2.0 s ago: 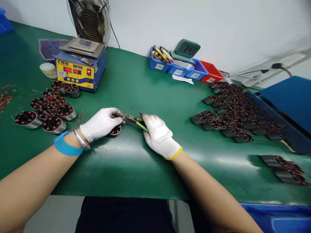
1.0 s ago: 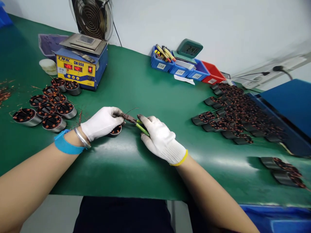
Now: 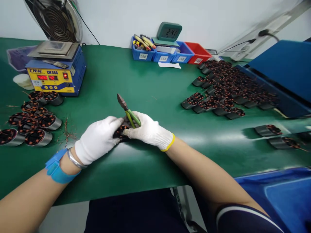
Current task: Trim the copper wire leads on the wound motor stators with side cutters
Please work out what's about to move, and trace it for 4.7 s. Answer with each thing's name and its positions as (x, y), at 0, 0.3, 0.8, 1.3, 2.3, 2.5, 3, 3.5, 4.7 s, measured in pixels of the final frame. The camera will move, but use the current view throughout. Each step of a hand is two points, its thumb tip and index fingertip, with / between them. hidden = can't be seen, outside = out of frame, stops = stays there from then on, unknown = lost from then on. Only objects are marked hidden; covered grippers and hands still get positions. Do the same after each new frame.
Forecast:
green-handled side cutters: (128, 112) (134, 106) (135, 107) (139, 103) (140, 105) (141, 105) (138, 107) (138, 107) (136, 109)
copper-wound motor stator: (121, 131) (126, 125) (126, 126) (129, 121) (127, 121) (127, 122) (125, 124) stops
left hand: (120, 133)/(122, 124) (115, 135)/(112, 123) (109, 123)/(99, 134) (95, 111)/(94, 125) (89, 105)/(88, 111) (116, 123)/(111, 120) (119, 128)/(116, 123) (115, 128)/(116, 127) (109, 119)/(103, 122)
right hand: (123, 133)/(126, 123) (124, 128)/(129, 118) (125, 128)/(129, 117) (127, 121)/(132, 115) (127, 120)/(131, 115) (127, 120)/(131, 114) (125, 122)/(130, 117) (124, 122)/(129, 117) (123, 124)/(127, 118)

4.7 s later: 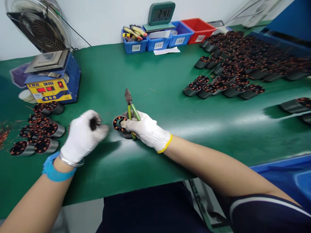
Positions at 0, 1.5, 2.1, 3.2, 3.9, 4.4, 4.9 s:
green-handled side cutters: (131, 106) (110, 154) (107, 155) (128, 129) (130, 115) (130, 116) (123, 111)
copper-wound motor stator: (121, 124) (111, 132) stops
left hand: (104, 121)/(100, 125) (111, 127)/(115, 123) (90, 106)/(93, 105) (108, 125)/(108, 110) (111, 118)/(112, 109) stops
right hand: (119, 124)/(124, 117) (121, 150)/(112, 142) (118, 149)/(111, 141) (131, 132)/(119, 118) (143, 115)/(135, 107) (134, 119)/(141, 115) (131, 108)/(131, 104)

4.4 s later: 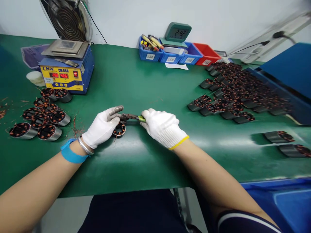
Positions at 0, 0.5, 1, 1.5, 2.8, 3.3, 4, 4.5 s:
green-handled side cutters: (137, 118) (132, 112) (130, 113) (139, 115) (119, 139) (136, 110) (131, 108) (129, 109)
left hand: (123, 117)/(122, 107) (122, 117)/(122, 105) (123, 119)/(123, 105) (115, 115)/(112, 100) (100, 97)/(95, 87) (119, 114)/(116, 106) stops
right hand: (141, 121)/(147, 119) (143, 111)/(142, 106) (139, 109)/(144, 109) (141, 119)/(143, 112) (122, 132)/(120, 127) (145, 110)/(141, 109) (139, 106)/(138, 106) (142, 106)/(138, 105)

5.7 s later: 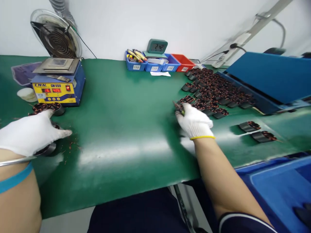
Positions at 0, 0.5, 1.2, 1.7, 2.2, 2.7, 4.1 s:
green-handled side cutters: (181, 109) (137, 100) (148, 103) (152, 106) stops
copper-wound motor stator: hidden hidden (116, 136) (113, 133) (114, 136) (110, 132) (115, 134)
right hand: (174, 113)/(178, 109) (136, 101)/(139, 101) (143, 104)/(149, 104) (120, 127)/(117, 116) (112, 100)/(114, 94) (117, 131)/(120, 132) (129, 124)/(127, 107)

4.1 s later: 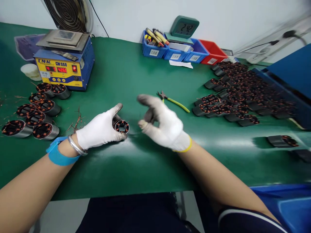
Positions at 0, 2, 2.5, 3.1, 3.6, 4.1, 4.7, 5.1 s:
copper-wound motor stator: (121, 127) hidden hidden (129, 129) (124, 128) (125, 127) (127, 127) (129, 134)

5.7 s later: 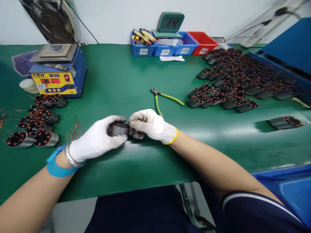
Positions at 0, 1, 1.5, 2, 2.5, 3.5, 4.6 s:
green-handled side cutters: (160, 96) (160, 96) (160, 96) (155, 100) (149, 105) (130, 129) (137, 116)
copper-wound motor stator: (120, 129) (119, 131) (116, 127) (109, 122) (109, 123) (109, 121) (128, 126)
left hand: (124, 133)/(124, 120) (125, 128)/(125, 125) (121, 131)/(116, 123) (115, 125)/(116, 124) (117, 120)/(114, 124) (117, 118)/(116, 122) (111, 122)/(108, 120)
right hand: (127, 127)/(129, 127) (142, 106)/(134, 97) (146, 112)/(143, 112) (153, 116)/(159, 96) (157, 109)/(155, 102) (128, 142)/(125, 129) (129, 133)/(129, 117)

